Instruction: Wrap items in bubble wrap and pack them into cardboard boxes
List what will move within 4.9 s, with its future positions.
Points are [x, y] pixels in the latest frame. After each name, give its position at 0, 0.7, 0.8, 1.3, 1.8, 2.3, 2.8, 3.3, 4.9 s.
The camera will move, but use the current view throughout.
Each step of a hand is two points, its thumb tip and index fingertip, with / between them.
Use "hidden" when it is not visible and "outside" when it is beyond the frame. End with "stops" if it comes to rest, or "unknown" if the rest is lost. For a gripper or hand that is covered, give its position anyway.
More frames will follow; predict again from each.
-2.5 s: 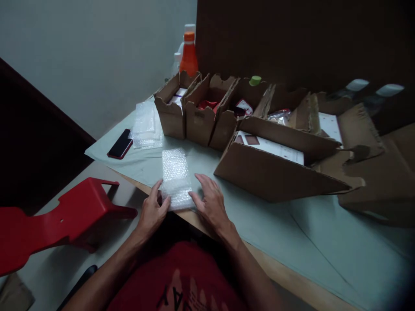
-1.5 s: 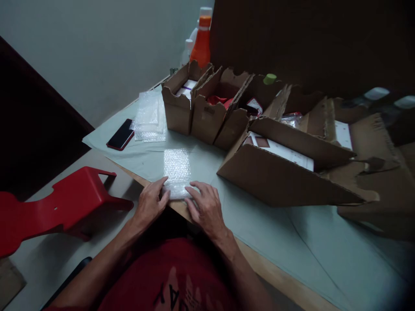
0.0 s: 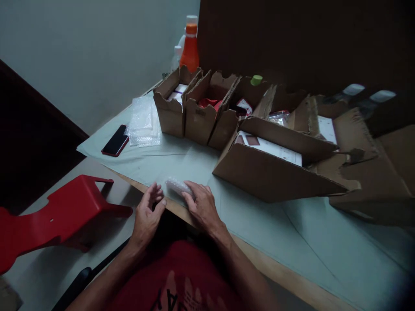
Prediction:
bubble wrap sheet: [179, 187] [216, 224] [225, 225] [358, 172] [322, 170] [331, 173] [315, 172] stops
cardboard box with white carton: [276, 165] [276, 165] [276, 165] [276, 165] [276, 165] [276, 165] [273, 167] [218, 159] outside
left hand: [164, 196]/[156, 182] [218, 229]/[220, 217] [222, 224]/[225, 210] [221, 161]/[219, 159] [222, 163]/[221, 164] [220, 164]/[220, 164] [241, 167]/[236, 151] [196, 179]/[187, 168] [357, 262]/[344, 223]
right hand: [184, 192]/[181, 184] [227, 229]/[221, 214] [242, 231]/[238, 220] [389, 161]/[391, 161] [336, 172]/[334, 167] [350, 167]/[343, 163] [294, 197]/[300, 183] [254, 204]/[266, 181] unknown

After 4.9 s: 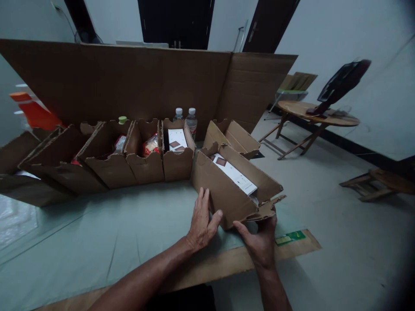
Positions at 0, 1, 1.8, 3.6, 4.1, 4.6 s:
cardboard box with white carton: [233, 186] [210, 152] [210, 148] stops
cardboard box with white carton: [178, 151] [178, 151] [179, 150] [144, 187] [147, 184] [150, 182]
left hand: [219, 212]/[208, 190] [202, 197]/[194, 183] unknown

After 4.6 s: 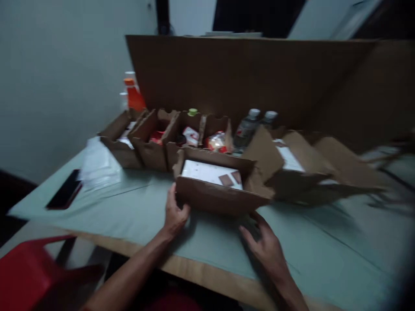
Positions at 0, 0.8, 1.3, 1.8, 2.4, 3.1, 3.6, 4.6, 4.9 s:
bubble wrap sheet: [99, 160] [90, 154] [85, 163] [139, 226] [138, 224] [140, 224] [139, 217] [246, 216] [262, 182]
left hand: [187, 201]/[177, 183] [96, 170]/[99, 163] [94, 171]/[99, 168] [140, 259]/[151, 254] [130, 245]/[133, 224] [131, 245]/[138, 227] [130, 220]/[128, 208] [164, 202]/[165, 193] [174, 189]/[177, 184]
right hand: [241, 225]/[246, 209] [181, 237]/[177, 231] [180, 237]/[176, 231] [169, 254]/[158, 236] [160, 237]/[155, 233] [149, 239]/[145, 235] [152, 227]/[147, 215] [263, 223]/[256, 207] [271, 177]/[271, 173]

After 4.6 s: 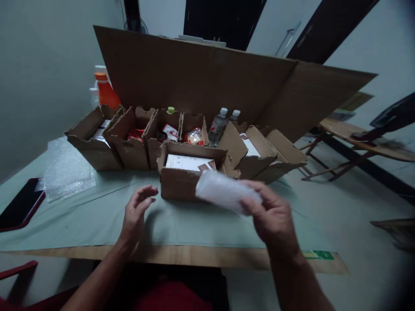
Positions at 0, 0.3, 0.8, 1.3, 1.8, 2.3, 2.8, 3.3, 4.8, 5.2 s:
bubble wrap sheet: [224, 192] [234, 167] [228, 167] [226, 170] [229, 152] stops
cardboard box with white carton: [193, 173] [197, 175] [201, 177] [200, 179] [204, 178] [179, 169] [223, 203] [242, 192] [231, 143] [231, 143]
cardboard box with snack bag: [194, 132] [194, 132] [194, 132] [194, 132] [194, 132] [194, 132] [194, 132] [194, 132] [194, 132] [195, 145]
left hand: [151, 196]/[151, 188] [159, 183]/[161, 179] [164, 188]/[168, 184] [164, 189]/[166, 184] [184, 194]/[176, 178] [155, 198]/[144, 183] [190, 200]/[185, 184] [219, 202]/[208, 186] [181, 209]/[186, 205] [173, 204]/[178, 200]
right hand: [236, 194]/[231, 184] [239, 161]/[239, 159] [227, 170]/[221, 159] [235, 166]/[230, 158] [224, 196]/[227, 178] [214, 194]/[226, 162] [268, 244]/[264, 222] [257, 219]/[252, 211] [217, 181]/[213, 169] [197, 157]/[192, 157]

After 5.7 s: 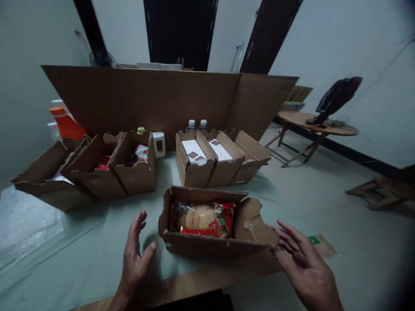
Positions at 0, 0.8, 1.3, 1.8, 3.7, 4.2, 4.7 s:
bubble wrap sheet: [27, 218] [27, 218] [27, 218] [27, 218] [12, 212] [15, 288] [118, 274]
cardboard box with snack bag: [211, 223] [187, 188] [185, 191] [189, 188] [192, 186] stops
left hand: [152, 237]/[141, 214] [164, 217]/[159, 208] unknown
right hand: [276, 246]/[274, 225] [211, 211]/[209, 204] [222, 189]/[220, 185] [214, 213]/[212, 206] unknown

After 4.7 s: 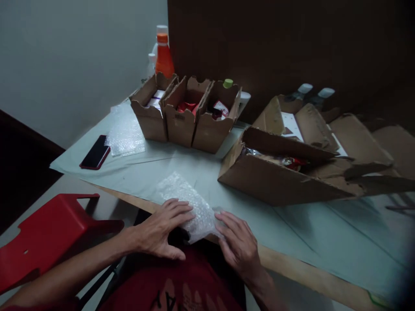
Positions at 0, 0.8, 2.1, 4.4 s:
bubble wrap sheet: [188, 206] [201, 205] [199, 207] [312, 188]
left hand: [184, 260]/[196, 218] [181, 218]/[185, 200] [186, 212]/[191, 200] [226, 185]/[225, 167]
right hand: [221, 232]/[210, 227] [216, 223]/[216, 209] [206, 218]/[202, 212] outside

